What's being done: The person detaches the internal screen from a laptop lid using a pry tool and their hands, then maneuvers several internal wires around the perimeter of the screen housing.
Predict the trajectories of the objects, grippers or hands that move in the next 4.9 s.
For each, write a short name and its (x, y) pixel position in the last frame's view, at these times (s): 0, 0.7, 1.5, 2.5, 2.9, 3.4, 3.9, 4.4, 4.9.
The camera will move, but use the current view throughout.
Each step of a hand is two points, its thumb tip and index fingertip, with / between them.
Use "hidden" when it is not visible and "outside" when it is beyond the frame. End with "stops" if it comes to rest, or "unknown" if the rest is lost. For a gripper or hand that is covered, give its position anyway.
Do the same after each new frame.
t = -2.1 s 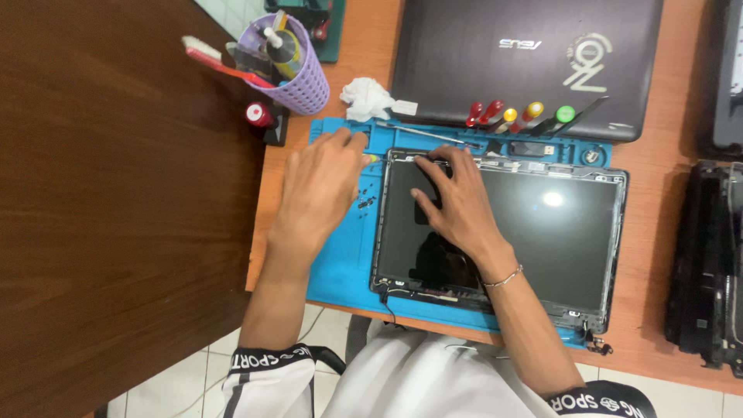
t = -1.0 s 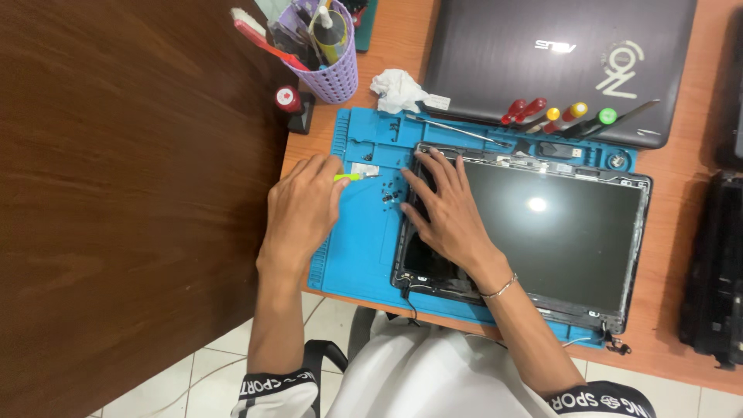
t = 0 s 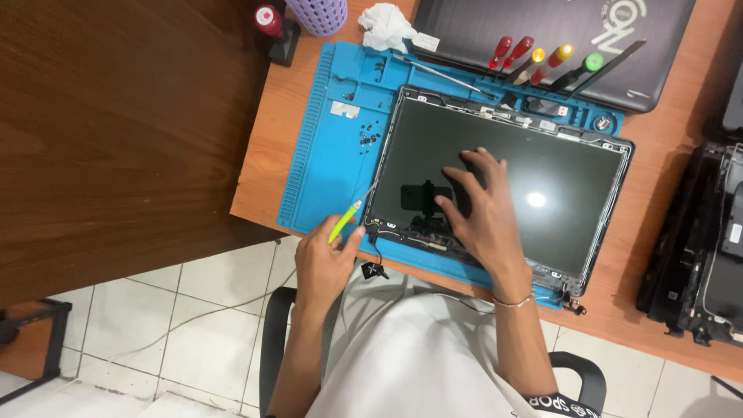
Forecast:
lime-green handled screwdriver: (349, 216) (353, 189) (523, 173) hidden hidden hidden hidden hidden hidden
left hand: (360, 228)/(352, 218) (367, 206)/(366, 198) (512, 175)/(505, 168) (622, 146)/(633, 137) (640, 140)/(637, 138) (630, 142)/(630, 138) (631, 139)/(638, 132) (640, 134)/(640, 128) (629, 144)/(634, 132)
right hand: (439, 200)/(447, 170) (573, 241)/(619, 213) (590, 215)/(627, 184) (612, 166)/(640, 148) (613, 166)/(644, 148) (611, 168)/(641, 151) (614, 167)/(645, 147) (613, 167)/(639, 155) (616, 168)/(640, 156)

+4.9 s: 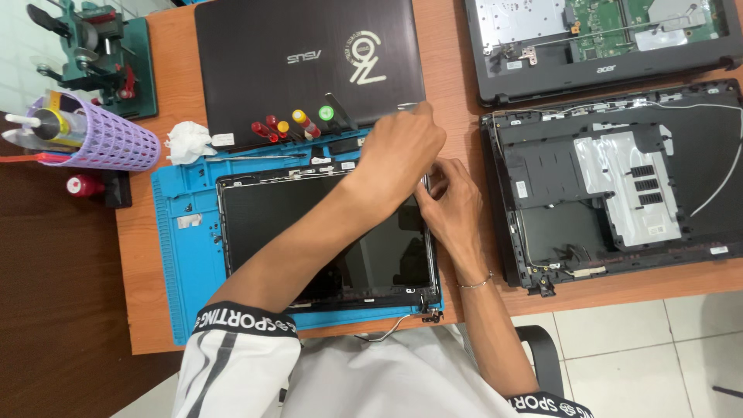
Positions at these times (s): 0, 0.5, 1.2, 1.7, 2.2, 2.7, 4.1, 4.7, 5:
lime-green handled screwdriver: hidden hidden hidden (293, 179) (158, 247) (159, 257) (365, 182) hidden hidden
left hand: (414, 149)/(412, 139) (411, 149)/(410, 139) (385, 153)/(387, 147) (288, 184)/(281, 176) (151, 254)/(150, 243) (153, 265)/(153, 253) (361, 183)/(357, 174) (392, 164)/(387, 155) (392, 162)/(388, 154)
right hand: (408, 175)/(424, 156) (411, 176)/(424, 151) (420, 173)/(426, 153) (371, 202)/(377, 173) (242, 258)/(224, 223) (221, 268)/(206, 239) (411, 194)/(426, 173) (413, 179)/(417, 168) (413, 178)/(417, 166)

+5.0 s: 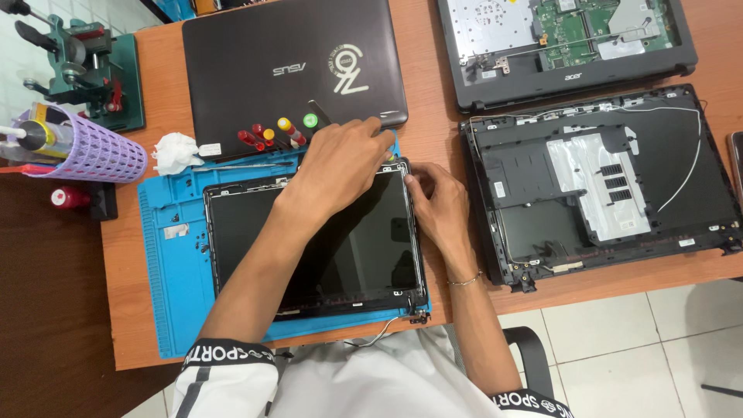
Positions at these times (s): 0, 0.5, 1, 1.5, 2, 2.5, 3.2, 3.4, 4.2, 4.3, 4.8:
left hand: (384, 155)/(380, 148) (376, 154)/(396, 141) (405, 155)/(400, 152) (399, 143)/(399, 140) (393, 156)/(394, 143) (402, 152)/(405, 137) (395, 157)/(395, 142) (398, 157)/(402, 140) (392, 149)/(392, 143) (388, 150)/(389, 146) (306, 200)/(301, 192)
right hand: (404, 171)/(407, 161) (404, 172)/(408, 160) (409, 178)/(413, 167) (407, 174)/(409, 160) (411, 179)/(412, 167) (409, 181)/(410, 169) (408, 180)/(410, 166) (410, 179)/(411, 166) (413, 181)/(414, 166) (413, 182)/(415, 165) (381, 206)/(385, 180)

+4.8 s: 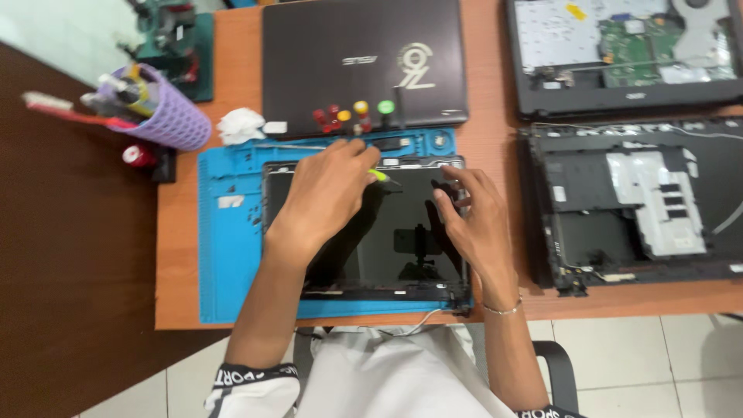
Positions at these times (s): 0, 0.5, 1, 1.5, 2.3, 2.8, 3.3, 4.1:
lime-green handled screwdriver: (377, 175) (227, 233) (204, 248) (199, 248) (374, 274) (424, 286) (434, 286) hidden
left hand: (371, 177)/(367, 169) (214, 239)/(219, 236) (194, 257)/(200, 248) (187, 257)/(194, 248) (372, 276)/(369, 271) (419, 287)/(410, 285) (420, 285)/(421, 284) (453, 311)/(448, 282)
right hand: (438, 193)/(445, 168) (297, 236)/(289, 208) (254, 256)/(245, 220) (266, 251)/(254, 217) (459, 253)/(459, 245) (456, 284)/(464, 255) stops

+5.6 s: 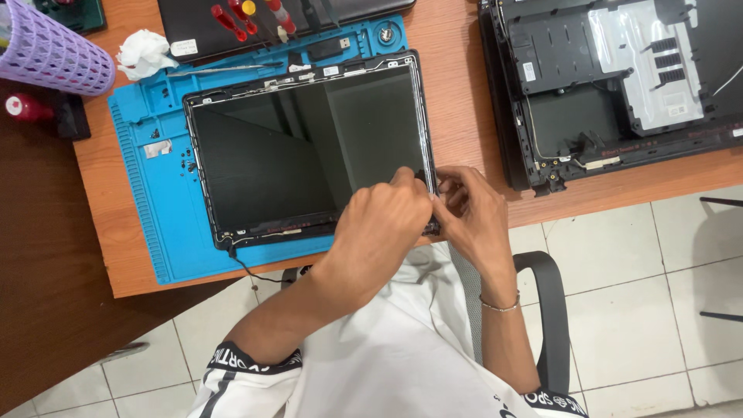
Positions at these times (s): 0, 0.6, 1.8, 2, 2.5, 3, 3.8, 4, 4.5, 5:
lime-green handled screwdriver: hidden hidden hidden hidden (375, 203) (213, 213) (164, 229) (158, 232) (181, 227) (238, 209)
left hand: (419, 237)/(402, 210) (410, 218)/(413, 202) (390, 209)/(390, 209) (393, 211)/(394, 207) (376, 207)/(359, 209) (198, 229)/(200, 215) (156, 243)/(158, 230) (149, 245)/(152, 233) (168, 239)/(174, 238) (227, 219)/(227, 218)
right hand: (430, 197)/(440, 173) (430, 197)/(438, 173) (427, 200)/(439, 174) (426, 199)/(438, 173) (438, 185)/(438, 165) (317, 179)/(309, 159) (206, 222)/(185, 195) (215, 218)/(192, 186) (267, 191)/(262, 185) (326, 185)/(329, 182)

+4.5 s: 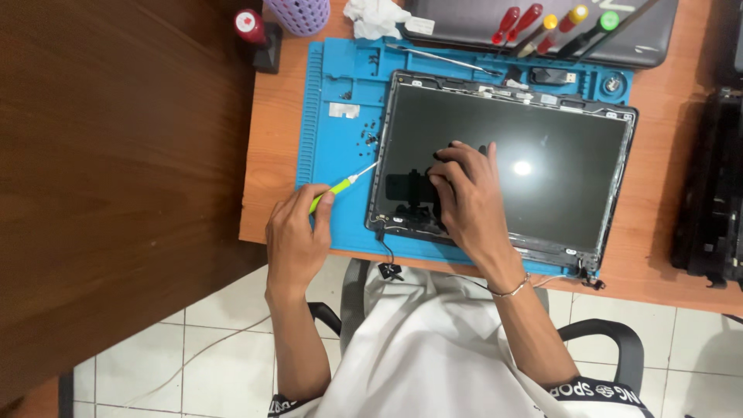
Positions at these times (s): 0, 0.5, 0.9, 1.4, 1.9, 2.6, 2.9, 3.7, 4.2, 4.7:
lime-green handled screwdriver: (341, 186) (417, 192) (517, 219) (614, 261) hidden hidden hidden hidden hidden hidden
left hand: (329, 193)/(327, 193) (406, 197)/(401, 195) (511, 225)/(513, 212) (605, 256)/(596, 254) (633, 296)/(635, 265) (626, 288)/(627, 280) (612, 281)/(640, 262) (631, 299)/(638, 256) (611, 288)/(615, 253) (631, 298)/(613, 256)
right hand: (437, 181)/(435, 174) (505, 198)/(512, 197) (609, 239)/(622, 214) (602, 270)/(621, 230) (600, 268)/(619, 231) (613, 276)/(626, 233) (605, 271)/(616, 240) (604, 269)/(622, 232) stops

